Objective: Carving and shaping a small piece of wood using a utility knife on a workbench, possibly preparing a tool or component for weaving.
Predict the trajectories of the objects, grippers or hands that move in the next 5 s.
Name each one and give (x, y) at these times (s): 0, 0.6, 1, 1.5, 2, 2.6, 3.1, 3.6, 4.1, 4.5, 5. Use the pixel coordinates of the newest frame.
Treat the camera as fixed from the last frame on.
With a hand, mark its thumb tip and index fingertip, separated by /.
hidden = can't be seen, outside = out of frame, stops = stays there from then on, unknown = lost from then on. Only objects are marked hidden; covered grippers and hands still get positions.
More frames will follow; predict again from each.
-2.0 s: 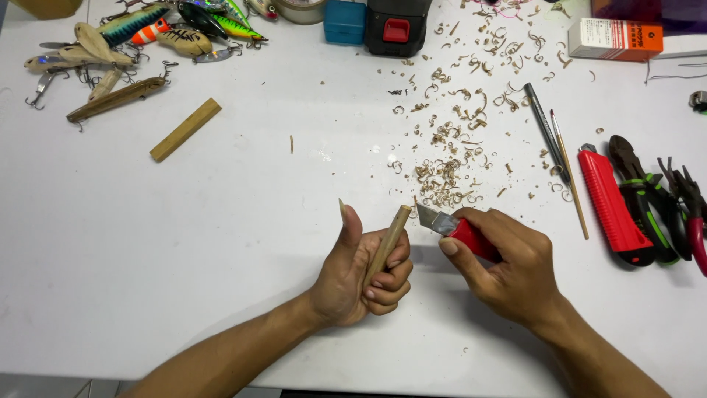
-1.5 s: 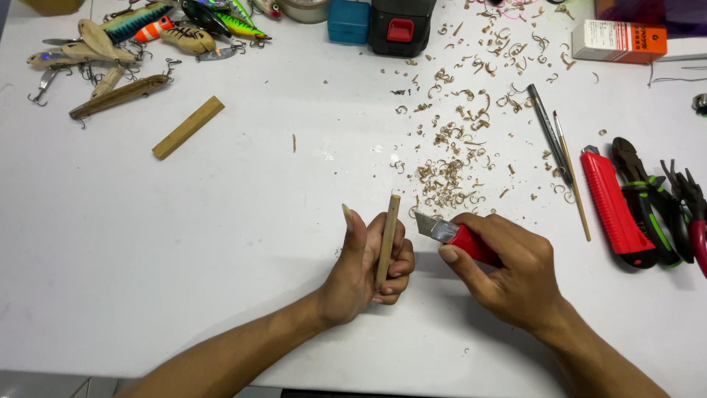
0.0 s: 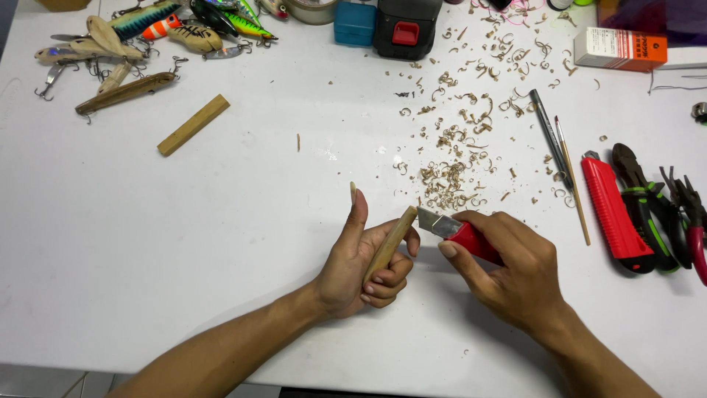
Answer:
partly carved wooden stick: (390, 244) (384, 246) (388, 270) (435, 214) (432, 210) (429, 229) (418, 251) (410, 249) (408, 248) (405, 244) (405, 239)
red utility knife with exposed blade: (468, 238) (495, 236) (462, 266) (522, 220) (539, 215) (530, 225) (505, 233) (494, 230) (491, 229) (488, 234) (457, 252)
left hand: (353, 191)/(412, 257) (355, 172)/(423, 239) (380, 194)/(442, 268) (330, 152)/(405, 190) (397, 206)/(404, 201) (398, 200)/(412, 230) (431, 265)/(427, 272) (423, 252)/(440, 258) (416, 235)/(440, 255) (416, 236)/(428, 252) (429, 255)/(415, 254)
right hand: (446, 244)/(459, 219) (458, 245)/(479, 203) (426, 287)/(431, 232) (477, 225)/(474, 218) (495, 211)/(484, 195) (480, 223)/(472, 220) (488, 236)/(470, 213) (505, 224)/(473, 210) (488, 232)/(475, 227) (475, 237)/(469, 225) (437, 255)/(451, 238)

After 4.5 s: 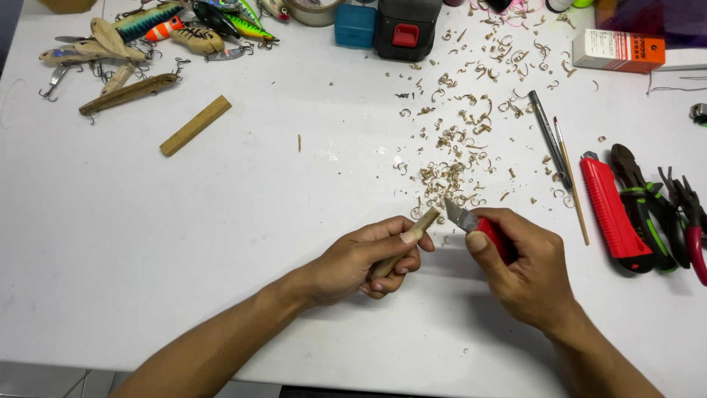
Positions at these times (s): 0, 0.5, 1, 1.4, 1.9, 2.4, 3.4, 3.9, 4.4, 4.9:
red utility knife with exposed blade: (487, 233) (457, 251) (454, 250) (455, 252) (454, 252) (455, 251) (453, 253) (452, 251) (457, 247) (462, 250)
left hand: (416, 235)/(428, 250) (428, 254)/(414, 253) (422, 245)/(413, 251) (419, 248)/(419, 209) (429, 256)/(434, 242) (424, 252)/(441, 226) (423, 255)/(421, 222) (419, 250)/(416, 217) (428, 247)/(413, 237) (418, 245)/(425, 232)
right hand: (474, 235)/(468, 224) (437, 254)/(450, 237) (431, 252)/(450, 235) (430, 254)/(450, 237) (434, 254)/(450, 237) (434, 253)/(451, 236) (430, 255)/(450, 238) (429, 253)/(448, 240) (434, 246)/(452, 234) (437, 252)/(457, 235)

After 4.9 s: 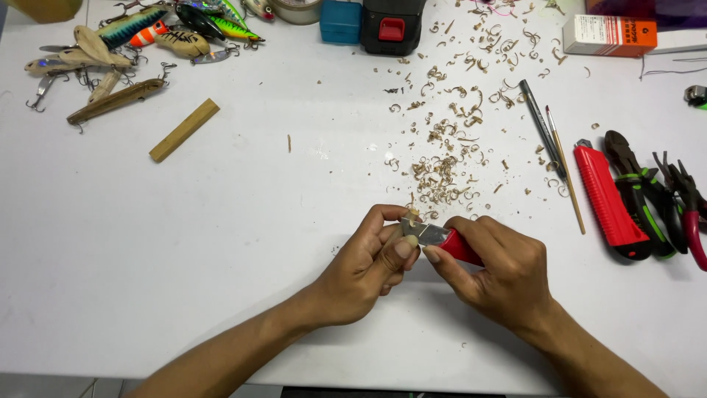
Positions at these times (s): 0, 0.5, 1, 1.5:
red utility knife with exposed blade: (454, 244) (451, 246) (446, 243) (440, 247)
right hand: (429, 247)/(449, 229) (428, 250)/(442, 229) (430, 254)/(435, 217) (423, 255)/(434, 225)

